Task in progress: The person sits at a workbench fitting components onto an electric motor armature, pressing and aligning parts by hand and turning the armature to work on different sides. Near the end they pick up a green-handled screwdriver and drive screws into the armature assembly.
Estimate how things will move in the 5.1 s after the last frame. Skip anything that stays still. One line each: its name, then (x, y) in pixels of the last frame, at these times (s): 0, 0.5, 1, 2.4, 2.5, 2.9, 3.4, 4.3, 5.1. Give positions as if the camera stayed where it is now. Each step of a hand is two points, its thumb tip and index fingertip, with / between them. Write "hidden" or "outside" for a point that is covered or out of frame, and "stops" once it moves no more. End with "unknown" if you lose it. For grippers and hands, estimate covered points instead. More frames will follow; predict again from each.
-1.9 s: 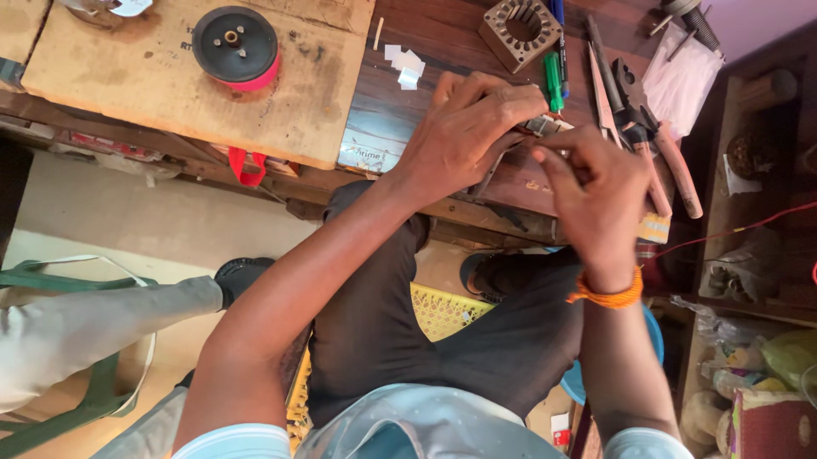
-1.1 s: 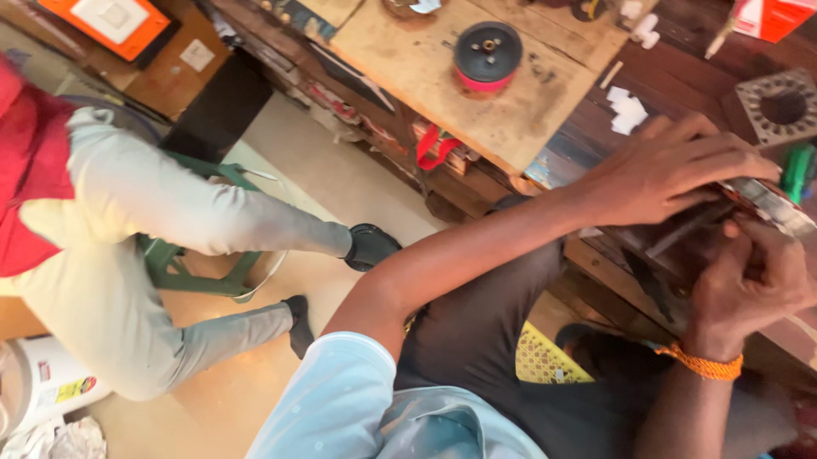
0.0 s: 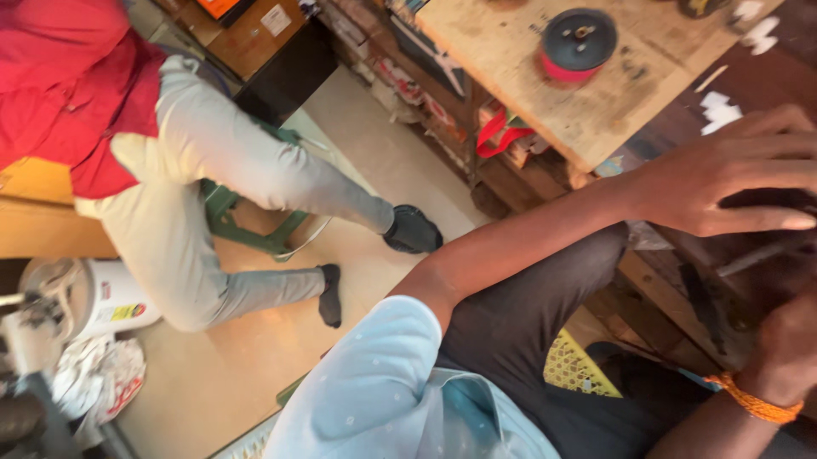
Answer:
left hand: (798, 230)/outside (779, 205)/(792, 196) (744, 231)/(758, 213) (797, 231)/(774, 218) (803, 228)/(779, 218) (809, 222)/(780, 217) outside (797, 233)/outside (793, 255)/outside
right hand: outside/(798, 257) (806, 287)/(810, 249) (774, 269)/(778, 253) outside outside outside outside outside/(815, 265) (795, 290)/(809, 282)

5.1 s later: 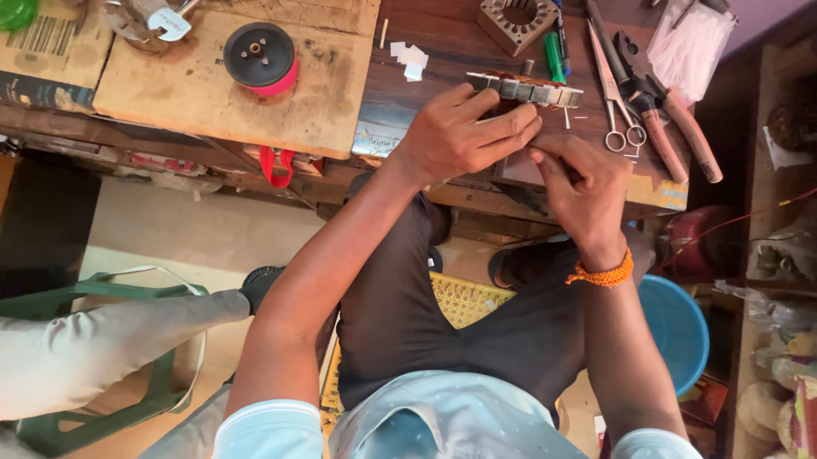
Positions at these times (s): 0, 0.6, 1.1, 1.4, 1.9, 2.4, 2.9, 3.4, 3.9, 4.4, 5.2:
motor armature with copper windings and shaft: (526, 91) (516, 89) (527, 91) (544, 97) (543, 99) (528, 93) (528, 92) (547, 101) (534, 93) (532, 91) (546, 100)
left hand: (514, 133)/(531, 120) (514, 114)/(496, 114) (516, 110)/(501, 111) (526, 113)/(529, 100) (535, 118)/(547, 62) (528, 126)/(534, 115) (520, 112)/(500, 113) (542, 120)/(559, 65) (535, 122)/(528, 119) (519, 112)/(503, 110) (543, 118)/(553, 69)
right hand: (535, 153)/(538, 142) (537, 73)/(544, 63) (539, 63)/(536, 58) (559, 51)/(564, 52) (570, 122)/(577, 117) (563, 151)/(567, 143) (539, 61)/(544, 53) (587, 100)/(590, 96) (556, 161)/(561, 150) (546, 62)/(552, 57) (564, 130)/(569, 122)

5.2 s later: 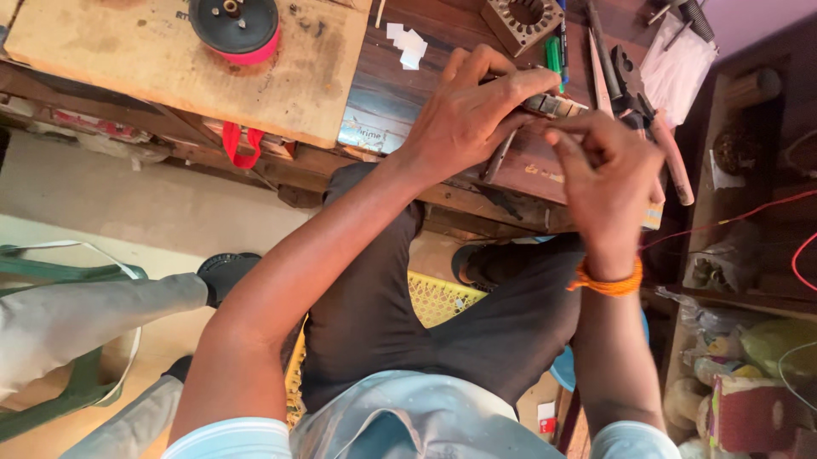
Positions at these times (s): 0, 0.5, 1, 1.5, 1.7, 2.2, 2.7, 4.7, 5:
motor armature with copper windings and shaft: (543, 105) (527, 94) (532, 97) (542, 105) (550, 106) (531, 100) (518, 95) (522, 87) (522, 87)
left hand: (535, 122)/(556, 73) (522, 120)/(504, 121) (512, 113)/(513, 106) (532, 124)/(551, 78) (528, 120)/(555, 87) (510, 135)/(526, 130) (502, 141)/(509, 138) unknown
right hand: (552, 136)/(558, 129) (567, 133)/(570, 127) (558, 59)/(563, 54) (560, 131)/(564, 124) (545, 134)/(548, 129) (536, 172)/(540, 166) (593, 183)/(591, 178) (635, 81)/(624, 80) (557, 55)/(559, 35)

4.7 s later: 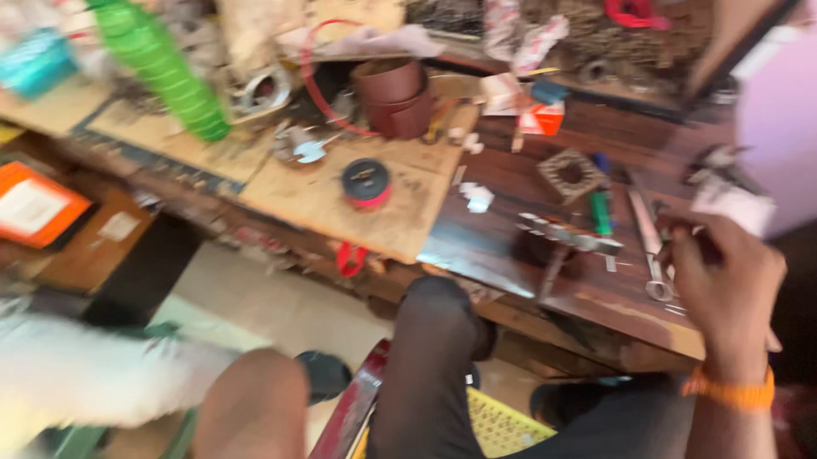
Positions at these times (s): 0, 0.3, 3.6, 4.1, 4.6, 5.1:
green-handled screwdriver: (601, 217) (602, 207) (628, 254) stops
right hand: (689, 235)/(678, 233) (620, 210)/(620, 195) unknown

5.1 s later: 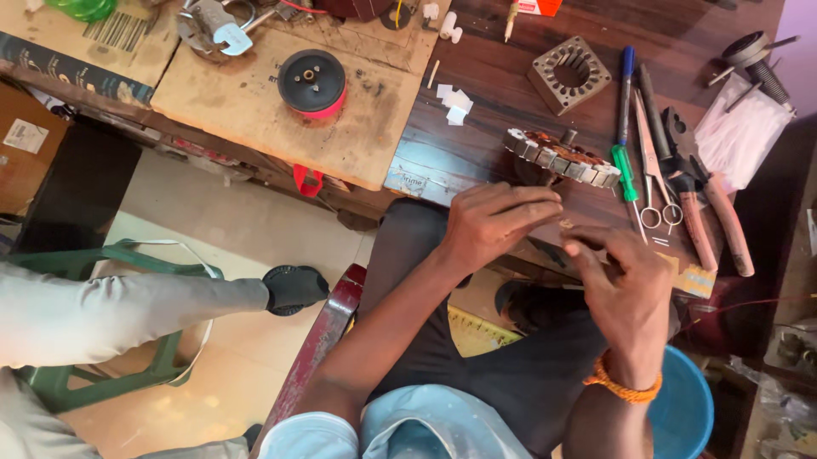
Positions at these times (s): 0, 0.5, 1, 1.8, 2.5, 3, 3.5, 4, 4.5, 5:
left hand: (547, 215)/(556, 203) (547, 177)/(550, 176) (548, 177)/(546, 177) (565, 190)/(591, 124) (551, 182)/(544, 173) (555, 182)/(541, 180) (574, 186)/(577, 114) (564, 183)/(584, 99) (556, 184)/(586, 139) (536, 196)/(572, 184)
right hand: (572, 243)/(574, 227) (580, 132)/(591, 127) (592, 121)/(598, 114) (598, 204)/(597, 192) (610, 214)/(614, 201) (586, 161)/(592, 152) (592, 138)/(593, 131) (625, 164)/(624, 162) (572, 210)/(580, 206) (568, 233)/(569, 212)

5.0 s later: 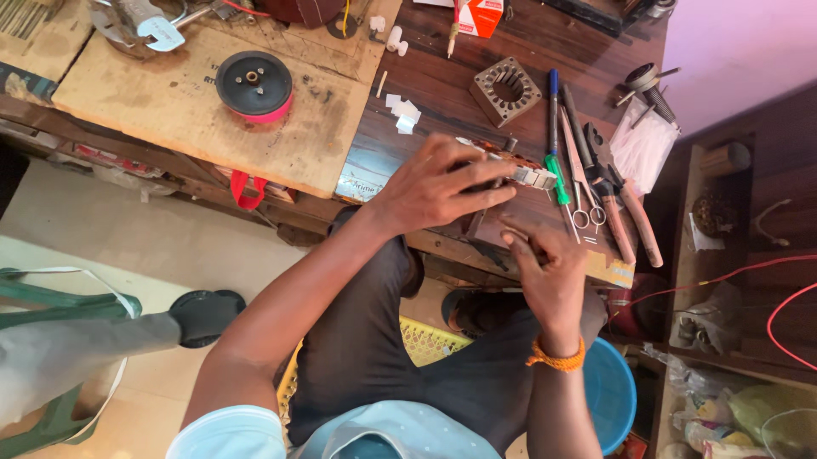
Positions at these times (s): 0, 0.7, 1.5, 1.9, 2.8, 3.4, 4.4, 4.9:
motor armature with copper windings and shaft: (513, 168) (505, 162) (518, 174) (517, 174) (492, 161) (516, 170) (504, 166) (490, 162)
left hand: (480, 202)/(512, 190) (498, 180)/(481, 182) (505, 188)/(524, 149) (505, 188)/(524, 154) (490, 188)/(481, 188) (509, 196)/(505, 176) (495, 216)/(510, 204) (491, 190)/(478, 188)
right hand: (510, 237)/(509, 217) (522, 142)/(529, 138) (536, 200)/(535, 192) (541, 198)/(544, 192) (517, 174)/(522, 163) (539, 155)/(543, 150) (512, 241)/(514, 231) (516, 168)/(524, 161)

